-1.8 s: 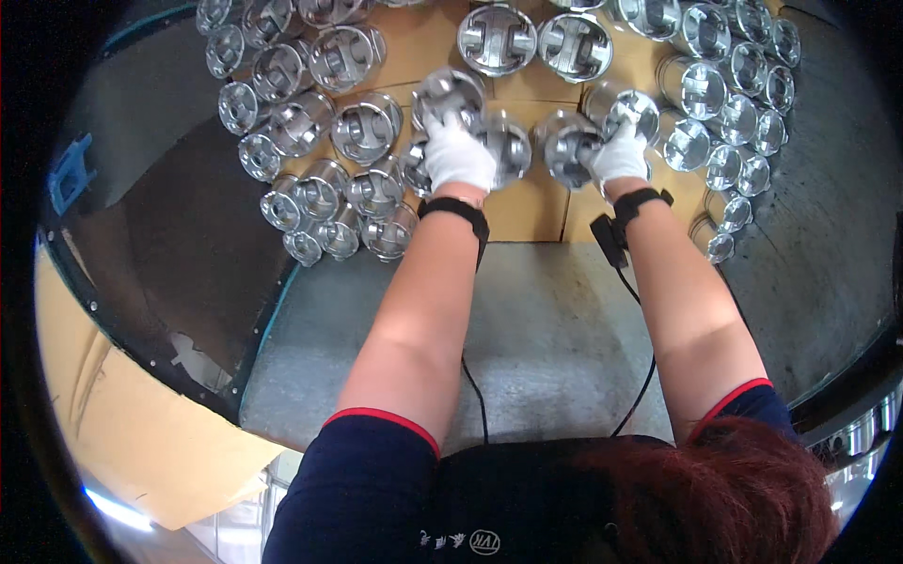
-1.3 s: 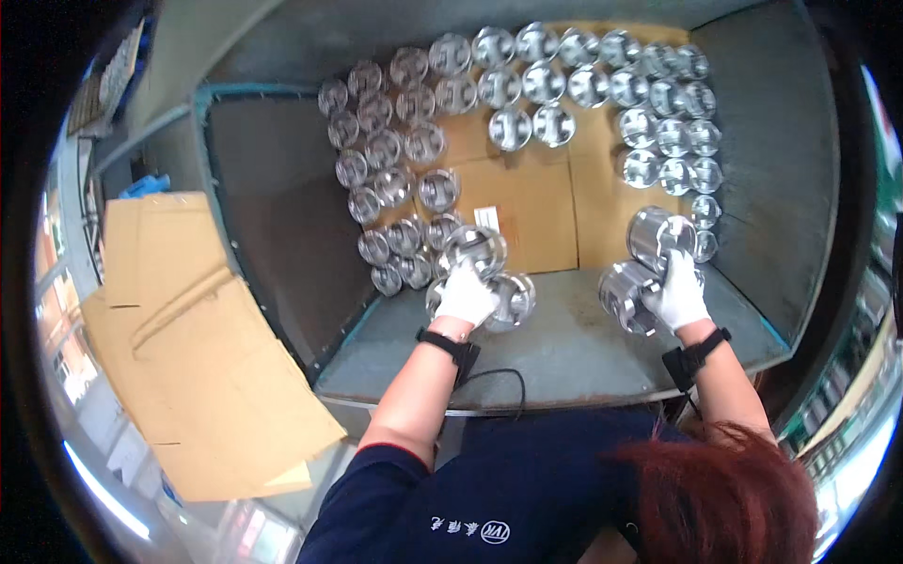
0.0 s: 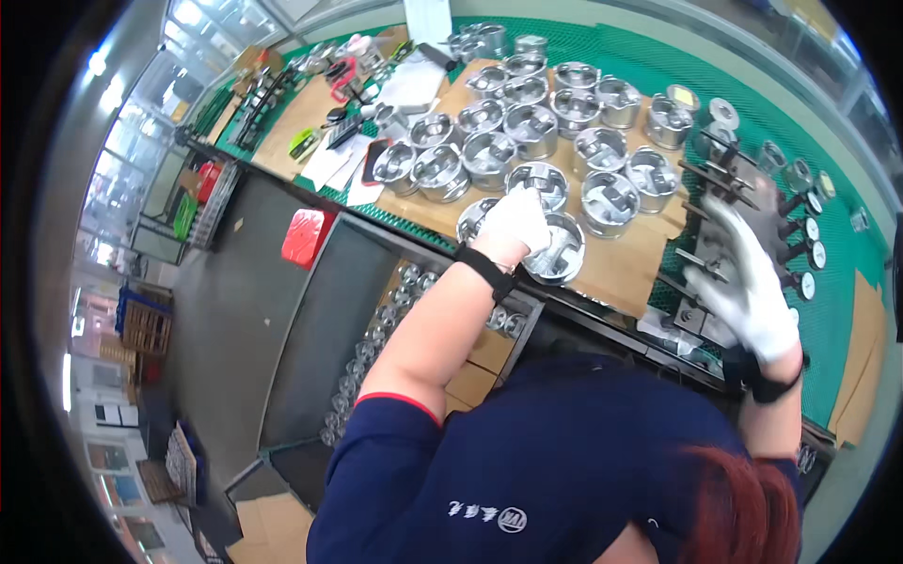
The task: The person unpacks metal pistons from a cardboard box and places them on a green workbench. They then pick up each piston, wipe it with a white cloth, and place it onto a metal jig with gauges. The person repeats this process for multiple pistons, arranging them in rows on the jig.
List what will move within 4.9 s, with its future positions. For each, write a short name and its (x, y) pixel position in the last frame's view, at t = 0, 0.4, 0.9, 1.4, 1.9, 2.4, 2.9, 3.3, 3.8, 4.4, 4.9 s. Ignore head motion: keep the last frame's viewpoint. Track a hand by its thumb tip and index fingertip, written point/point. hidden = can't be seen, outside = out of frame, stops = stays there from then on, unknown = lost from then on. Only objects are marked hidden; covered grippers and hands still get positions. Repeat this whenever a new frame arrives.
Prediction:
silver metal piston: (480, 223) (510, 225) (711, 405) (797, 382) (812, 341) (800, 316) (793, 311) (797, 301) (797, 297) (837, 336) (835, 285)
silver metal piston: (553, 248) (569, 235) (569, 235) (569, 235) (569, 235) (569, 235) (569, 235) (569, 235) (569, 235) (569, 235) (577, 219)
silver metal piston: (536, 189) (552, 177) stops
left hand: (547, 229)/(532, 206) (530, 204)/(514, 181) (714, 329)/(699, 275) (731, 371)/(738, 333) (758, 356)/(782, 314) unknown
right hand: (694, 272)/(707, 201) (763, 421)/(778, 394) (718, 378)/(716, 314) (755, 381)/(789, 305) (747, 348)/(778, 291) (745, 336)/(773, 278) (752, 364)/(760, 334) (740, 359)/(752, 325) (741, 357)/(754, 323) (810, 342)/(794, 318) (821, 291)/(812, 294)

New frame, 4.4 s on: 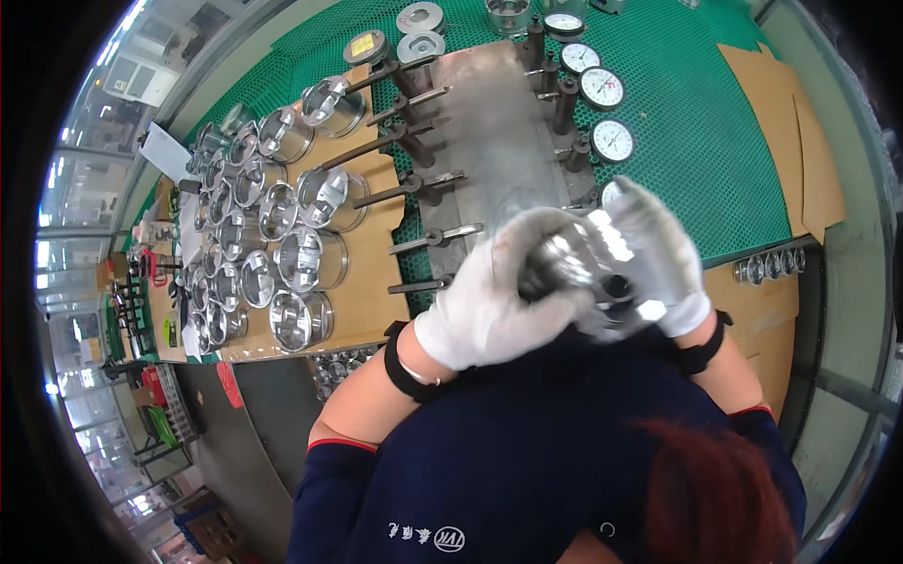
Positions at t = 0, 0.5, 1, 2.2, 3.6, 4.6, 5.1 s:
silver metal piston: (593, 275) (662, 87) (613, 67) stops
silver metal piston: (301, 320) (295, 297) (297, 313) (523, 233) (525, 206) (663, 95) (651, 73)
silver metal piston: (310, 261) (310, 261) (310, 261) (310, 261) (310, 261) (308, 263) (324, 295)
left hand: (578, 303)/(572, 223) (318, 293)/(270, 290) (319, 297)/(296, 304) (517, 283)/(512, 206) (533, 243)/(513, 175) (339, 277)/(304, 263) (342, 282)/(323, 293)
right hand: (639, 218)/(610, 184) (665, 96)/(657, 107) (640, 80)/(632, 90) (535, 273)/(527, 181) (559, 282)/(569, 222) (671, 94)/(664, 106) (695, 99)/(676, 99)

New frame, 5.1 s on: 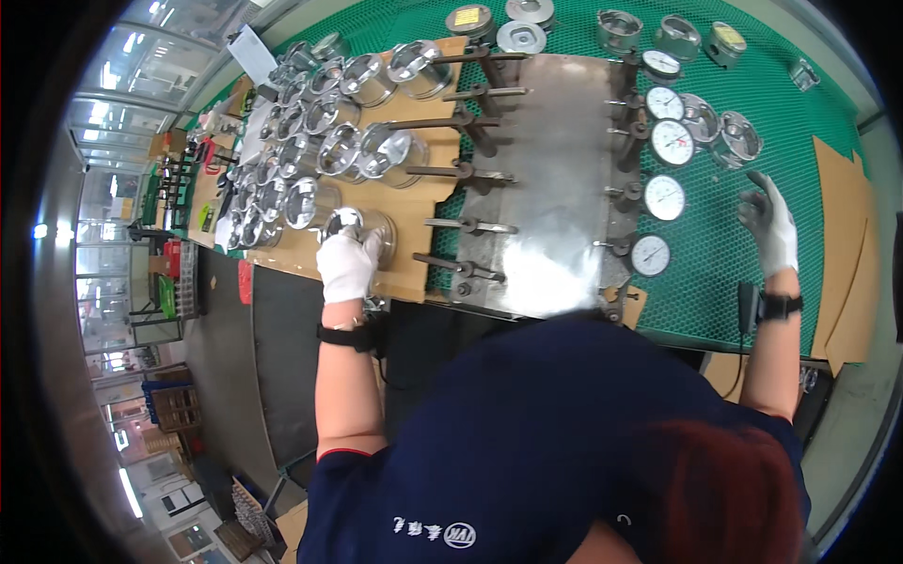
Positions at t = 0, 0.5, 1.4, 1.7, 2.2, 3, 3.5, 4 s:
silver metal piston: (358, 237) (513, 274) (556, 233) (556, 231) (554, 231) (779, 201) (775, 164) (775, 164)
silver metal piston: (310, 204) (310, 204) (310, 204) (310, 204) (310, 204) (317, 198) (320, 211) (438, 273)
left hand: (379, 232)/(359, 235) (476, 247)/(502, 243) (555, 267)/(553, 192) (559, 267)/(553, 189) (552, 261)/(548, 194) (334, 199)/(296, 186) (337, 212)/(319, 213) (398, 248)/(421, 255)
right hand: (769, 183)/(752, 175) (529, 331)/(565, 203) (568, 310)/(605, 255) (567, 308)/(606, 253) (567, 310)/(605, 255) (780, 207)/(768, 210) (776, 188)/(767, 190) (576, 328)/(575, 235)

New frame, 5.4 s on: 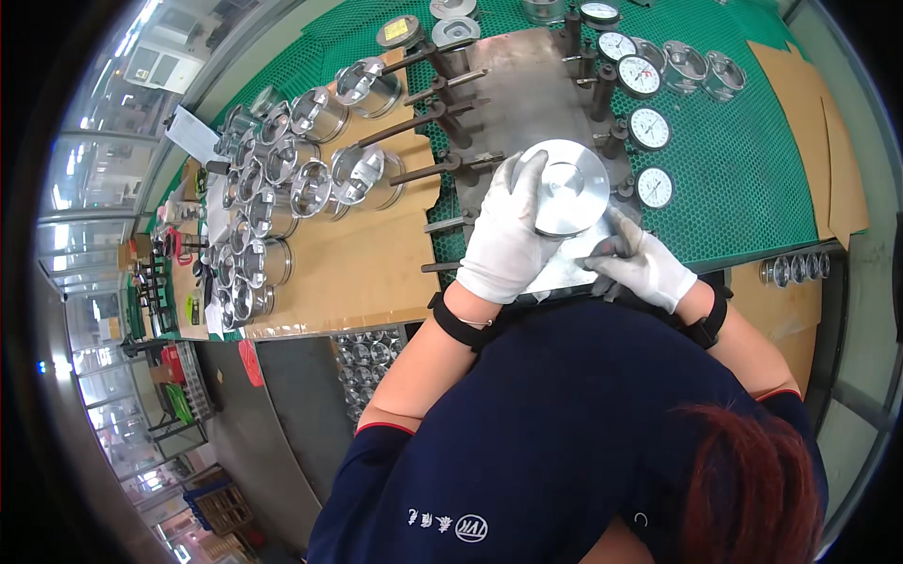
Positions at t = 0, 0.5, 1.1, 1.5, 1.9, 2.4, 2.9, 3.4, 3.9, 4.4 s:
silver metal piston: (562, 190) (636, 219) (763, 121) (750, 89) (754, 83) stops
silver metal piston: (367, 176) (367, 176) (361, 180) (353, 231) (399, 283) (555, 224) (566, 206) (562, 189) (562, 188) (751, 153)
left hand: (568, 228)/(543, 152) (589, 247)/(597, 211) (372, 215)/(358, 176) (369, 227)/(335, 228) (368, 264)/(387, 272) (539, 273)/(515, 207) (569, 247)/(547, 168) (565, 234)/(542, 151) (556, 227)/(539, 154) (373, 151)/(356, 122)
right hand: (591, 266)/(602, 207) (669, 224)/(638, 189) (768, 125)/(758, 132) (763, 97)/(752, 102) (740, 131)/(723, 108) (565, 273)/(553, 165) (596, 273)/(601, 214) (594, 263)/(602, 206) (590, 268)/(599, 203) (770, 157)/(744, 151)

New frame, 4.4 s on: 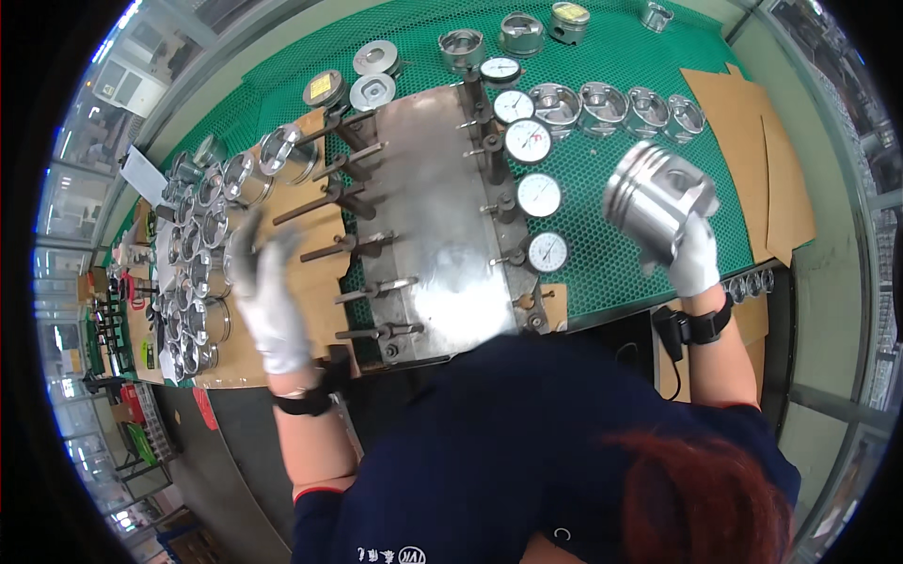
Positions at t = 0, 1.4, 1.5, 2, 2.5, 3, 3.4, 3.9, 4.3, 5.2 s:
silver metal piston: (659, 200) (693, 153) (693, 153) (693, 153) (693, 153) (693, 153) (693, 153) (693, 153) hidden hidden
silver metal piston: hidden (450, 305) (458, 300) (473, 280) (471, 252) (469, 251) (551, 284) (670, 164) hidden hidden
left hand: (274, 248)/(262, 216) (396, 359)/(396, 320) (410, 359)/(403, 316) (458, 329)/(427, 261) (457, 303)/(430, 235) (459, 302)/(429, 235) (474, 343)/(489, 282) (388, 377)/(391, 360) (400, 439)/(394, 425) (358, 523)/(359, 518)
right hand: (681, 201)/(654, 196) (456, 376)/(432, 256) (458, 371)/(437, 250) (496, 339)/(495, 259) (487, 333)/(503, 270) (488, 333)/(504, 272) (577, 291)/(556, 243) (680, 167)/(675, 177) (687, 153)/(677, 141) (280, 462)/(279, 448)

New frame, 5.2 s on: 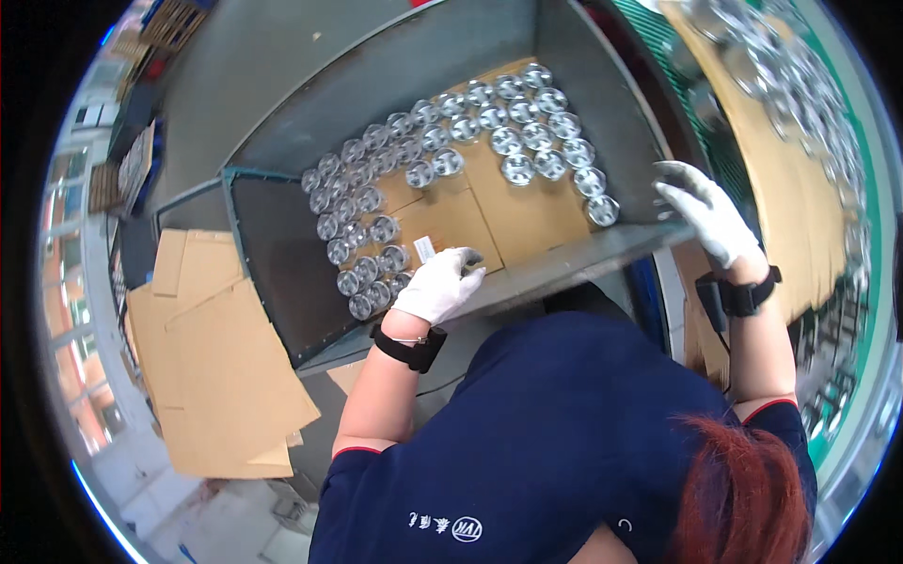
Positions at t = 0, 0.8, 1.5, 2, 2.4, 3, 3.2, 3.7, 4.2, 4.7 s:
bunch of three silver pistons: (425, 162) (425, 162) (428, 181) (430, 181) (445, 202) (428, 253) (407, 241) (493, 210) (782, 196) (799, 205)
bunch of three silver pistons: (535, 157) (535, 157) (547, 169) (549, 178) (554, 205) (571, 180) (621, 172) (806, 235) (837, 237) (845, 245)
left hand: (479, 272)/(473, 261) (423, 168)/(417, 172) (429, 173)/(422, 177) (446, 173)/(417, 176) (458, 201)/(439, 194) (439, 254)/(422, 245) (421, 250)/(403, 231) (499, 222)/(483, 189) (789, 230)/(781, 183) (800, 198)/(801, 161)
right hand: (666, 191)/(658, 173) (537, 172)/(545, 140) (534, 178)/(552, 153) (533, 184)/(558, 161) (547, 213)/(568, 182) (576, 194)/(576, 162) (619, 198)/(634, 144) (810, 254)/(820, 224) (832, 247)/(851, 217) (770, 451)/(790, 430)

